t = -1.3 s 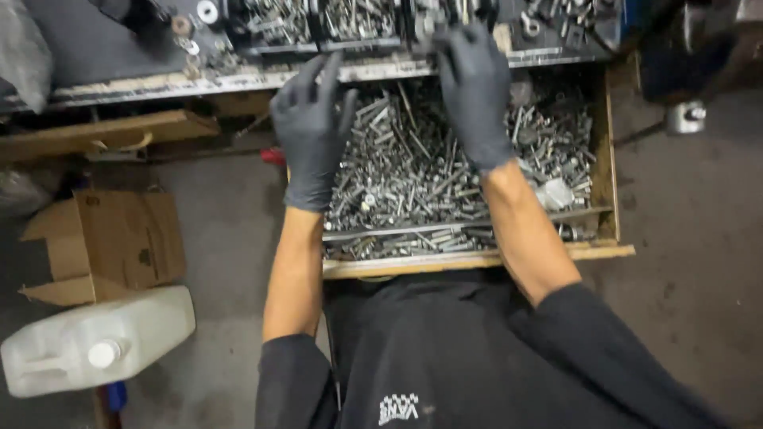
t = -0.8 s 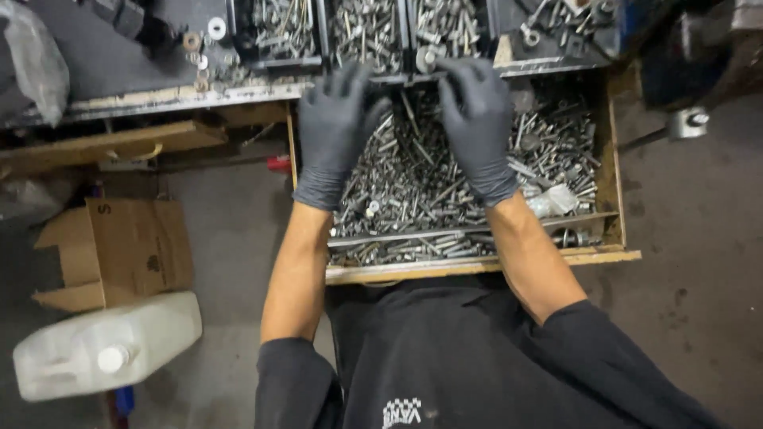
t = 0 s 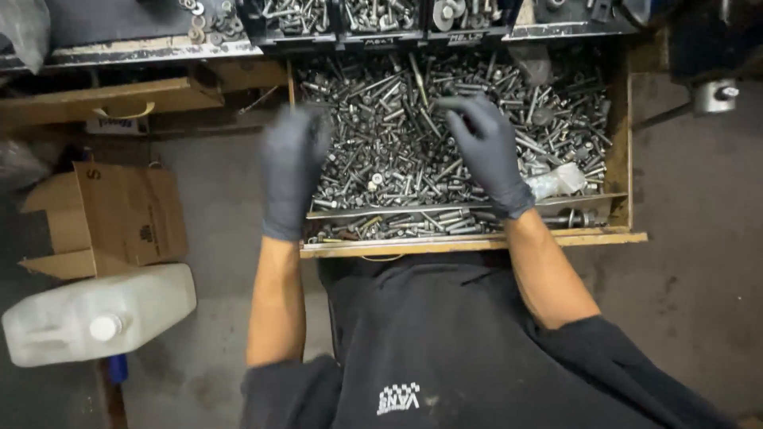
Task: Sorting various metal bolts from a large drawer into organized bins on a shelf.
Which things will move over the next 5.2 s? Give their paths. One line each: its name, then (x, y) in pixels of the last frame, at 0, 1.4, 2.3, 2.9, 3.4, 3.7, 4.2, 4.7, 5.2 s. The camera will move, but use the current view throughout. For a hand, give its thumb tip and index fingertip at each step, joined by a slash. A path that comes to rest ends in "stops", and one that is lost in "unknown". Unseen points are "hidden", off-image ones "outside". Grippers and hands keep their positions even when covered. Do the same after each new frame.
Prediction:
long dark steel bolt: hidden (424, 200) outside hidden hidden hidden hidden hidden hidden
steel bolt with washer: hidden hidden hidden hidden (426, 155) (445, 177) outside hidden hidden
left hand: (329, 132)/(322, 122) (425, 210)/(416, 182) (391, 150)/(392, 122) (384, 110)/(387, 98) (426, 161)/(416, 140) (442, 184)/(435, 162) (382, 145)/(381, 115) (354, 134)/(349, 113) (360, 111)/(357, 107)
right hand: (446, 118)/(435, 110) (434, 216)/(442, 189) outside (477, 100)/(470, 73) (433, 173)/(436, 141) (460, 196)/(465, 165) outside (507, 89)/(508, 68) (486, 119)/(485, 101)

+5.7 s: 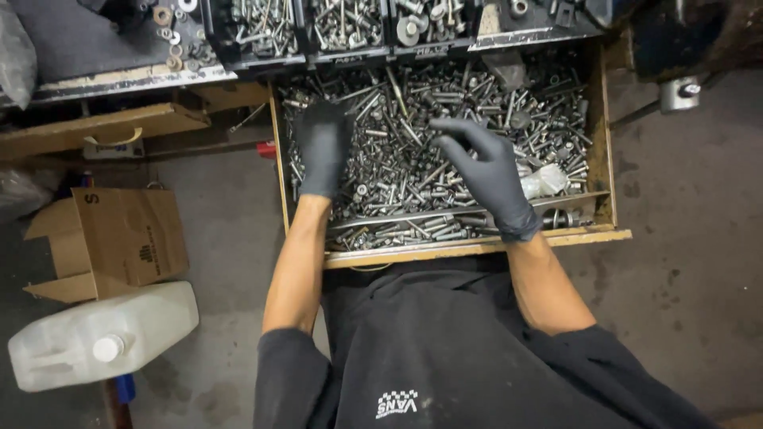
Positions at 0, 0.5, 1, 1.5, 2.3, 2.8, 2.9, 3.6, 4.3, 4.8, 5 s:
short silver flange bolt: hidden (416, 176) (426, 190) (410, 164) hidden hidden hidden hidden hidden hidden hidden
left hand: (346, 117)/(348, 110) (417, 186)/(396, 162) (424, 200)/(409, 181) (403, 180)/(406, 165) (334, 118)/(329, 111) (345, 118)/(336, 110) (346, 117)/(336, 108) (353, 103)/(347, 104) (388, 199)/(386, 186) (332, 137)/(327, 140) (350, 154)/(344, 143)
right hand: (436, 139)/(428, 124) (423, 182)/(425, 154) (427, 193)/(432, 177) (423, 149)/(409, 142) (457, 118)/(442, 105) (458, 132)/(442, 121) (455, 133)/(439, 123) (429, 146)/(414, 138) (409, 216)/(406, 206) (409, 211)/(408, 206) (395, 209)/(392, 178)

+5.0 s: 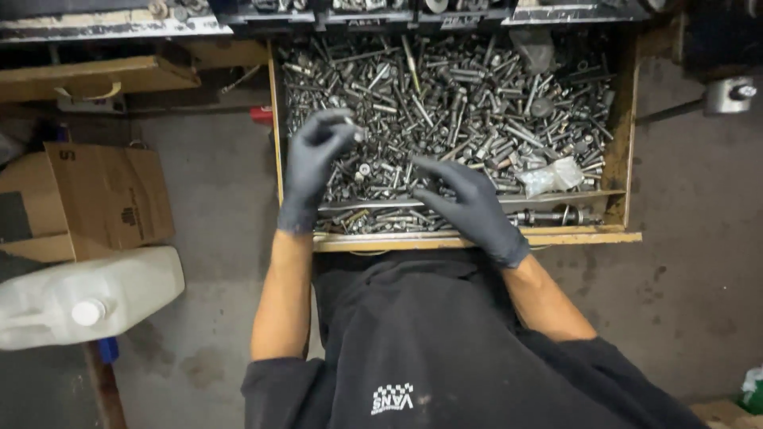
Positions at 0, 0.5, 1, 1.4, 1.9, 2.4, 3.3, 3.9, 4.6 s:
shiny silver bolt: hidden hidden hidden hidden hidden hidden hidden (379, 83) outside
left hand: (362, 129)/(355, 116) (371, 152)/(361, 139) (368, 147)/(363, 144) (365, 150)/(360, 137) (392, 156)/(384, 148) (356, 96)/(358, 84) (437, 40)/(426, 41) (374, 91)/(371, 82) (407, 150)/(405, 114)
right hand: (408, 196)/(408, 162) (414, 225)/(415, 217) (415, 198)/(414, 165) (416, 177)/(408, 155) (396, 166)/(387, 154) (433, 195)/(428, 185) (466, 185)/(458, 170) (452, 176)/(446, 162) (486, 17)/(493, 7)

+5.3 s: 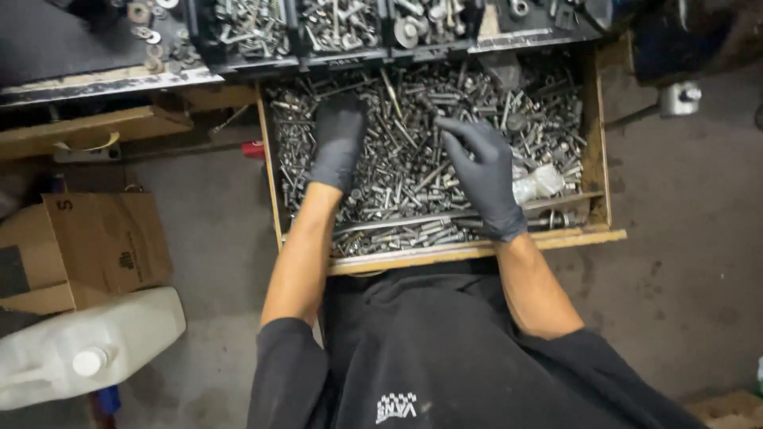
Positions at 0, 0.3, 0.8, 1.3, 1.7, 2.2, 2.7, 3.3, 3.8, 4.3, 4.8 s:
silver bolt with wide head: hidden hidden (409, 165) (429, 162) hidden hidden hidden hidden hidden hidden hidden
left hand: (357, 101)/(357, 103) (357, 111)/(363, 106) (396, 162)/(400, 153) (408, 175)/(400, 125) (351, 166)/(349, 141) (378, 138)/(371, 121) (381, 113)/(383, 103) (365, 114)/(382, 97) (404, 126)/(400, 121) (407, 139)/(402, 135) (391, 148)/(388, 150)
right hand: (441, 127)/(433, 115) (441, 138)/(430, 128) (418, 186)/(420, 153) (433, 172)/(447, 149) (479, 51)/(476, 33) (471, 124)/(464, 112) (462, 130)/(452, 119) (479, 131)/(467, 119) (483, 137)/(473, 128) (477, 146)/(468, 135) (470, 168)/(464, 155)

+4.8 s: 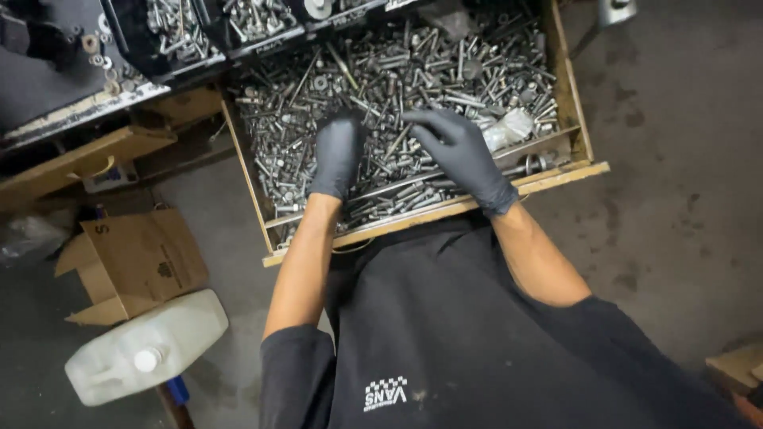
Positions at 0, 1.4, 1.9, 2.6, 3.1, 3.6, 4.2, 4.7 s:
brass-tinted bolt: hidden hidden hidden hidden hidden (363, 108) (380, 125) hidden
long silver flange bolt: hidden hidden hidden hidden hidden (372, 109) (384, 95) hidden
left hand: (362, 130)/(359, 133) (272, 32)/(246, 17) (341, 137)/(339, 141) (355, 128)/(346, 116) (348, 123)/(355, 97) (351, 122)/(352, 110) (389, 140)/(380, 119) outside/(302, 4)
right hand: (413, 132)/(403, 121) (367, 140)/(354, 138) (411, 115)/(396, 111) (395, 144)/(387, 129) (379, 121)/(372, 103) (368, 105)/(364, 110) (376, 100)/(373, 99) (429, 84)/(413, 73)

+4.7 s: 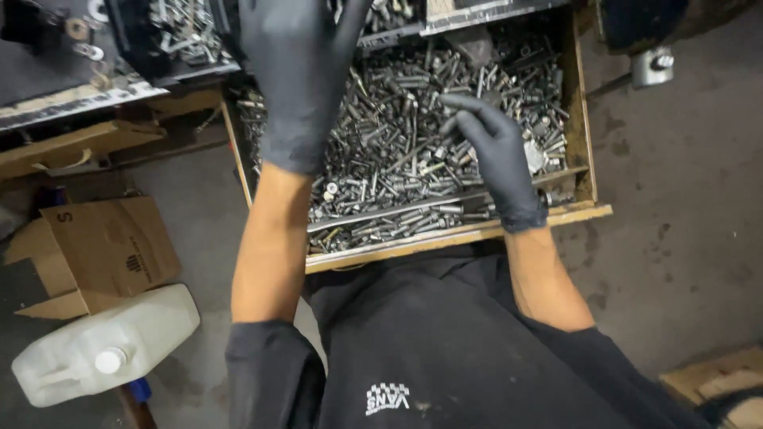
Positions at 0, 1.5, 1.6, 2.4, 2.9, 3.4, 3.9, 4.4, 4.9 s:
long silver flange bolt: hidden (398, 241) (404, 245) (386, 175) hidden hidden hidden hidden hidden
left hand: (365, 6)/(338, 18) (394, 248)/(389, 225) (401, 253)/(398, 232) (399, 177)/(398, 170) outside (339, 136)/(328, 139) (354, 101)/(348, 109) (389, 146)/(388, 128) (352, 152)/(355, 129)
right hand: (458, 114)/(441, 99) (404, 260)/(423, 227) (410, 269)/(430, 236) (457, 185)/(437, 197) (472, 151)/(452, 157) (488, 129)/(468, 132) (463, 133)/(444, 135) (388, 154)/(392, 145) (388, 1)/outside

